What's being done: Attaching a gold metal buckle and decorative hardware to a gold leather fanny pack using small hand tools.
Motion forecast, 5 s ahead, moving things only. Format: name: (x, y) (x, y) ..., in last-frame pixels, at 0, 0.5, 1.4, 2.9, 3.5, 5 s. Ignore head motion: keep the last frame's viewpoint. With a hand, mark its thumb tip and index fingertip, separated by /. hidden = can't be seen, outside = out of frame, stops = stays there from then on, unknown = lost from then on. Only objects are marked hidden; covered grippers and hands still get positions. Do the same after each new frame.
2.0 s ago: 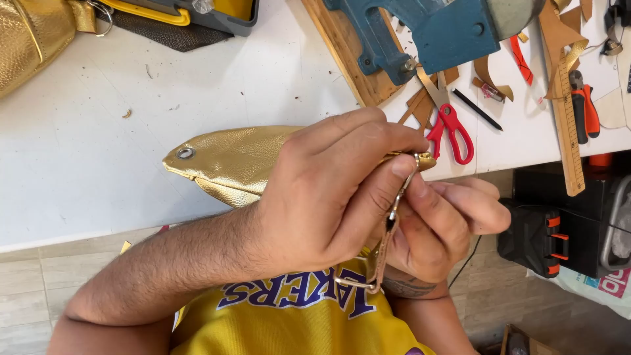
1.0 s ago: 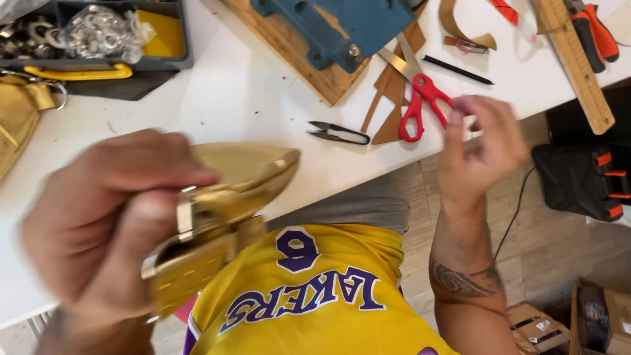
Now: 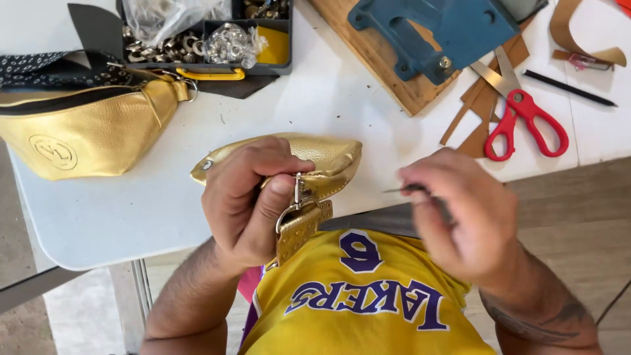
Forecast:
gold leather fanny pack with eyelets: (296, 156) (288, 145) (275, 149) (239, 179) (273, 167) (338, 157)
gold buckle strap with metal clasp: (298, 232) (314, 228) (320, 227) (327, 229) (360, 228) (397, 223)
black thread snips: (414, 189) (351, 178) (346, 177) (352, 185) (432, 204) (437, 227)
left hand: (283, 181)/(304, 170) (306, 181)/(322, 166) (313, 179)/(332, 162) (331, 173)/(356, 168) (357, 187)/(367, 165) (401, 237)/(392, 208)
right hand: (421, 185)/(406, 176) (346, 185)/(367, 149) (356, 185)/(371, 158) (374, 189)/(382, 161) (414, 223)/(415, 178) (401, 227)/(419, 227)

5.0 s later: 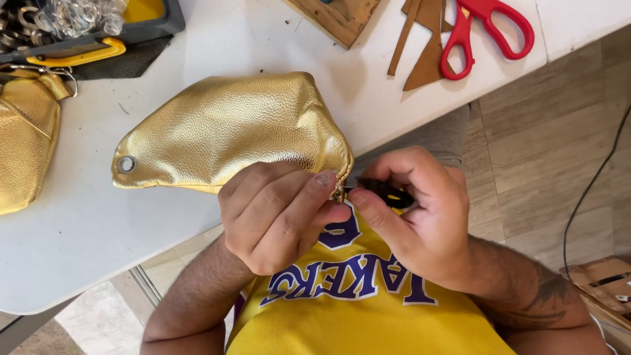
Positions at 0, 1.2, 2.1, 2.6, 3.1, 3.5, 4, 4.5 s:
gold leather fanny pack with eyelets: (240, 130) (149, 295) (214, 231) (214, 216) (219, 216) (235, 228) (234, 229) (240, 231)
gold buckle strap with metal clasp: (338, 195) (296, 198) (324, 155) (294, 152) (317, 170) (313, 175) (316, 185) (307, 189)
black thread snips: (383, 191) (329, 104) (306, 72) (351, 103) (346, 121) (339, 118) (341, 135) (332, 144)
left hand: (345, 212)/(328, 177) (224, 155)/(284, 124) (260, 103)/(288, 89) (251, 91)/(270, 86) (262, 98)/(281, 97) (277, 119)/(290, 109) (261, 120)/(271, 115) (258, 123)/(268, 119)
right hand: (353, 190)/(375, 186) (302, 134)/(292, 103) (293, 106)/(272, 97) (290, 143)/(295, 98) (290, 134)/(299, 122) (288, 138)/(290, 98) (299, 147)/(298, 126) (290, 150)/(289, 130)

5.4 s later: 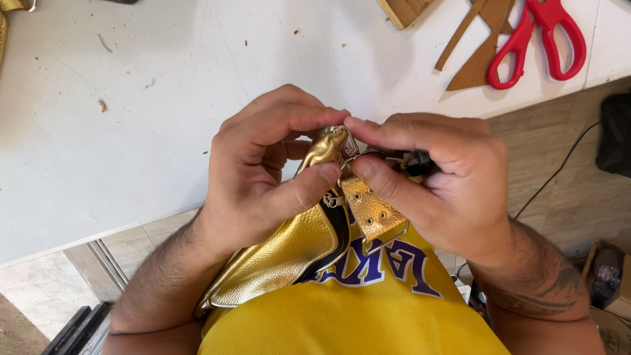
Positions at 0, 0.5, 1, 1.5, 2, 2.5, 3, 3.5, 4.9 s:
gold leather fanny pack with eyelets: (283, 247) (283, 250) (277, 252) (269, 248) (274, 258) (275, 260) (280, 259) (283, 263) (297, 254)
gold buckle strap with metal clasp: (372, 207) (380, 206) (374, 177) (349, 169) (346, 186) (353, 188) (354, 189) (363, 204) (367, 177)
black thread snips: (414, 163) (416, 155) (429, 131) (383, 133) (371, 160) (375, 160) (374, 163) (380, 172) (402, 66)
left hand: (333, 163)/(342, 117) (336, 161)/(343, 121) (326, 159)/(342, 119) (309, 159)/(317, 114) (332, 170)/(338, 125) (337, 179)/(341, 130) (339, 180)/(343, 130) (339, 190)/(351, 139) (329, 179)/(336, 135)
right hand: (352, 167)/(354, 127) (352, 163)/(354, 120) (369, 156)/(381, 123) (358, 147)/(369, 113) (355, 167)/(373, 131) (365, 168)/(375, 134) (368, 169)/(375, 134) (370, 182)/(375, 146) (380, 72)/(392, 49)

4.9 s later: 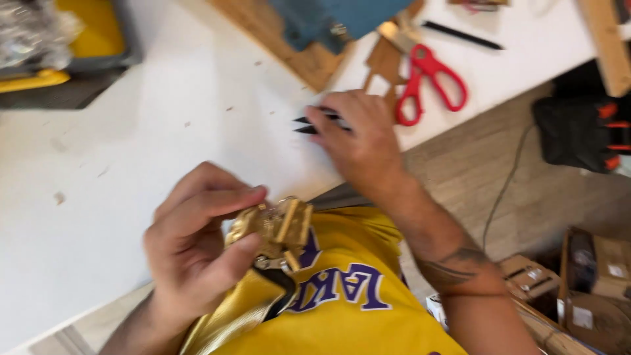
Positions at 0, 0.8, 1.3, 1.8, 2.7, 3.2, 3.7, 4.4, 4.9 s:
gold leather fanny pack with eyelets: (237, 301) (203, 274) (172, 248) (213, 212) (187, 251) (203, 260) (223, 261) (226, 254) (222, 262)
gold buckle strap with metal clasp: (291, 223) (261, 213) (231, 203) (272, 193) (230, 262) (249, 261) (269, 264) (268, 252) (267, 251)
black thread snips: (320, 121) (329, 102) stops
black pen: (462, 35) (462, 35) (456, 24) (338, 218) (293, 251) (305, 263) (312, 235) (333, 243) (313, 245)
right hand: (305, 128)/(309, 110) (437, 68)/(443, 47) (463, 34)/(455, 16) (330, 218)/(329, 195) (221, 242)/(191, 216) (247, 218)/(234, 219) (261, 213)/(295, 225) (258, 240)/(261, 214) (244, 217)/(272, 218)

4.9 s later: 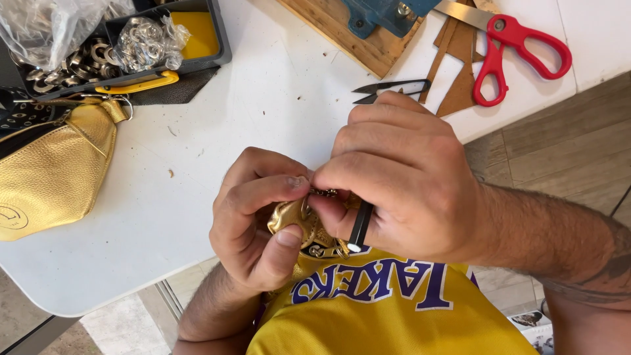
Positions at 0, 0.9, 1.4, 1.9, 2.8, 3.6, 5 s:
gold leather fanny pack with eyelets: (286, 222) (276, 216) (266, 212) (255, 218) (239, 204) (227, 199) (209, 185)
gold buckle strap with metal clasp: (323, 215) (307, 205) (296, 213) (320, 210) (314, 195) (357, 196) (354, 191)
black pen: (365, 212) (362, 226) (348, 227) (358, 217) (368, 198) (388, 158) (432, 192)
left hand: (290, 225)/(299, 186) (295, 202)/(308, 187) (272, 208)/(301, 193) (283, 208)/(307, 196) (286, 203)/(312, 193) (315, 229)/(307, 195) (301, 197)/(331, 183)
right hand: (305, 181)/(328, 187) (309, 189)/(314, 190) (299, 198)/(300, 191) (302, 193)/(309, 192) (321, 192)/(326, 178) (337, 175)/(332, 185) (340, 205)/(348, 186)

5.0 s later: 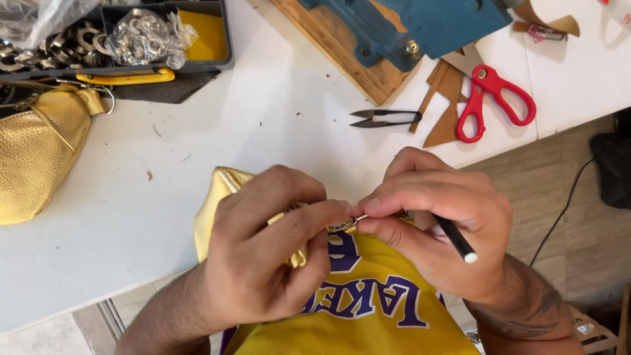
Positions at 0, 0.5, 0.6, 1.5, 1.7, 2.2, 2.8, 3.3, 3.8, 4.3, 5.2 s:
gold leather fanny pack with eyelets: (227, 202) (222, 202) (221, 203) (237, 223) (253, 235) (139, 194) (192, 173) (181, 179) (191, 180) (195, 182) (203, 188)
gold buckle strap with metal clasp: (367, 217) (359, 233) (358, 236) (367, 221) (382, 214) (388, 203) (384, 227) (371, 236) (350, 228) (343, 227) (335, 232)
black pen: (444, 225) (447, 255) (444, 258) (437, 233) (445, 224) (430, 194) (421, 227) (430, 258) (396, 272) (390, 260) (377, 256)
left hand: (320, 220)/(350, 209) (336, 240)/(341, 223) (333, 245)/(338, 224) (340, 256)/(337, 204) (328, 230)/(338, 194) (96, 82)/(54, 75) (219, 211)/(180, 160) (294, 235)/(293, 226) (300, 233)/(299, 218) (301, 231)/(304, 214) (313, 249)/(309, 225)
right hand: (351, 230)/(363, 212) (354, 236)/(369, 227) (351, 240)/(367, 230) (351, 235)/(365, 217) (362, 223)/(376, 209) (383, 206)/(386, 194) (374, 231)/(380, 223) (355, 240)/(364, 232) (350, 229)/(357, 226) (345, 227)/(350, 223) (336, 224)/(354, 230)

